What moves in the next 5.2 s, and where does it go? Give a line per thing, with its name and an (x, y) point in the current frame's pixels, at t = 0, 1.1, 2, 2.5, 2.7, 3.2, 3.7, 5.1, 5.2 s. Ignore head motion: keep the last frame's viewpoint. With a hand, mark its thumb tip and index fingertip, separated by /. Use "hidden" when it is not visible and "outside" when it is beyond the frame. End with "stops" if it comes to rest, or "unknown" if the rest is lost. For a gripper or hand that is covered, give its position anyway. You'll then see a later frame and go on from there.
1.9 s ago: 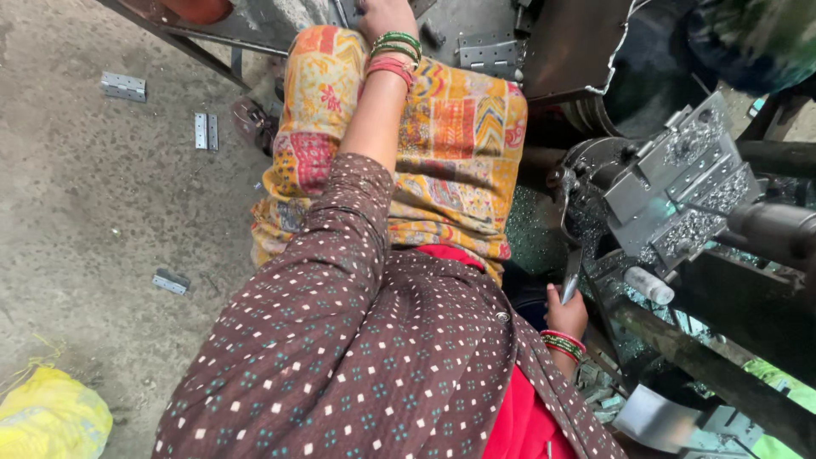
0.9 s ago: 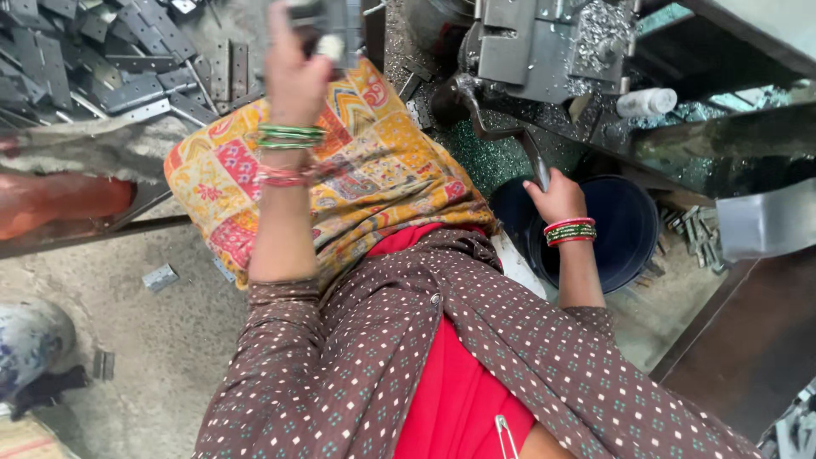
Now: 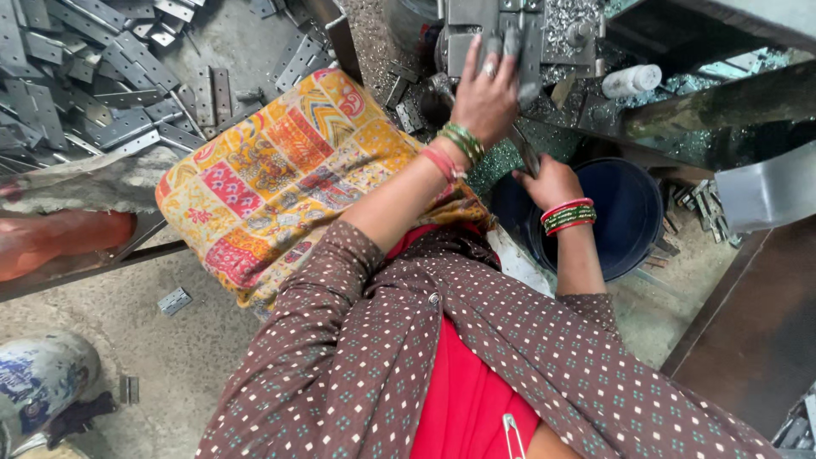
bent metal machine lever: (516, 134) (496, 143) (499, 141) (504, 134) (502, 137) (498, 141) (521, 136) (504, 139) (500, 141)
steel butt hinge: (519, 28) (515, 18) (518, 19) (524, 10) (518, 13) (523, 23) (528, 43) (521, 25) (521, 26)
left hand: (513, 88)/(511, 59) (511, 64)/(505, 41) (509, 62)/(504, 36) (510, 41)/(505, 18) (511, 42)/(505, 18) (512, 43)/(507, 41) (521, 109)/(524, 94) (514, 71)/(509, 37) (517, 73)/(510, 40)
right hand: (515, 175)/(537, 167) (501, 175)/(513, 174) (504, 177)/(519, 176) (502, 171)/(516, 172) (506, 174)/(524, 175) (498, 180)/(510, 177) (514, 172)/(536, 171) (506, 176)/(520, 178) (503, 174)/(518, 175)

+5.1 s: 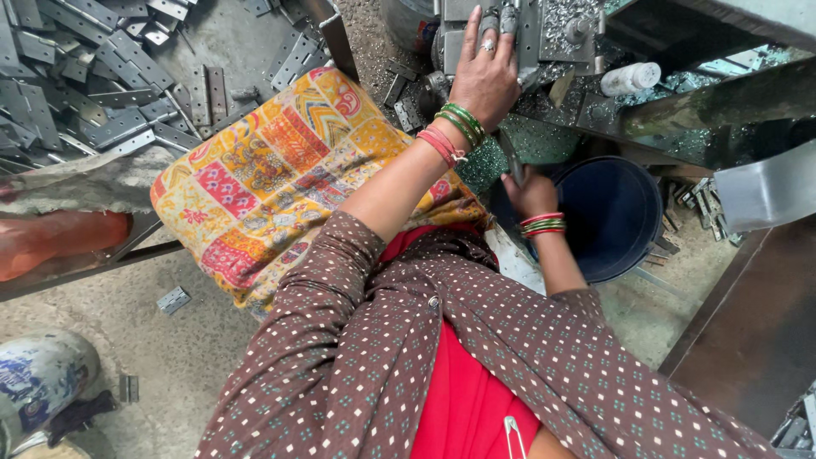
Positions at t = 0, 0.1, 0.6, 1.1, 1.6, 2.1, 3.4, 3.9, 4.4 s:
bent metal machine lever: (502, 138) (499, 140) (504, 137) (512, 124) (499, 136) (506, 121) (496, 136) (493, 121) (500, 127)
steel butt hinge: (518, 23) (517, 24) (520, 18) (522, 21) (516, 17) (523, 1) outside hidden hidden
left hand: (511, 70)/(505, 35) (514, 73)/(506, 38) (514, 63)/(507, 31) (510, 56)/(507, 28) (505, 60)/(502, 32) (507, 39)/(499, 22) (500, 29)/(493, 20) (256, 19)/(247, 20) (161, 73)/(168, 81)
right hand: (505, 175)/(520, 177) (502, 173)/(518, 174) (506, 173)/(520, 172) (512, 182)/(531, 172) (503, 176)/(521, 170) (502, 172)/(519, 169) (492, 170)/(506, 165) (501, 175)/(515, 179) (506, 175)/(520, 181)

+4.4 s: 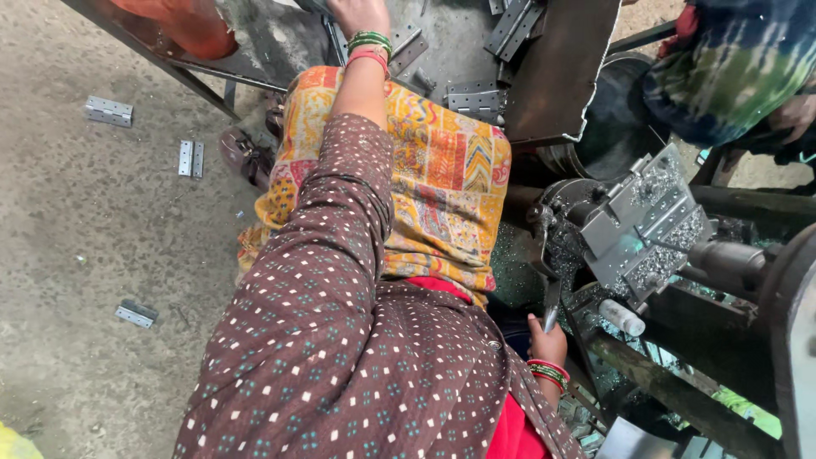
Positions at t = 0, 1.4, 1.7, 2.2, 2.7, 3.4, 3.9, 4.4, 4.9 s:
bent metal machine lever: (552, 279) (558, 282) (557, 288) (531, 276) (536, 272) (530, 271) (548, 268) (538, 269) (532, 266)
steel butt hinge: (319, 6) (629, 216) (638, 240) (641, 238) (638, 231) (639, 229) (639, 225) (634, 221) (642, 227)
left hand: outside/(359, 0) (609, 268)/(621, 238) (601, 274)/(612, 252) (616, 254)/(626, 236) (611, 248)/(614, 233) (620, 240)/(638, 220) (616, 234)/(624, 218) (615, 230)/(621, 213) (618, 236)/(628, 220)
right hand: (530, 314)/(532, 324) (540, 310)/(549, 320) (538, 311)/(545, 317) (515, 297)/(520, 304) (518, 296)/(526, 306) (515, 295)/(519, 303) (525, 305)/(533, 313) (518, 299)/(522, 309) (513, 291)/(516, 297)

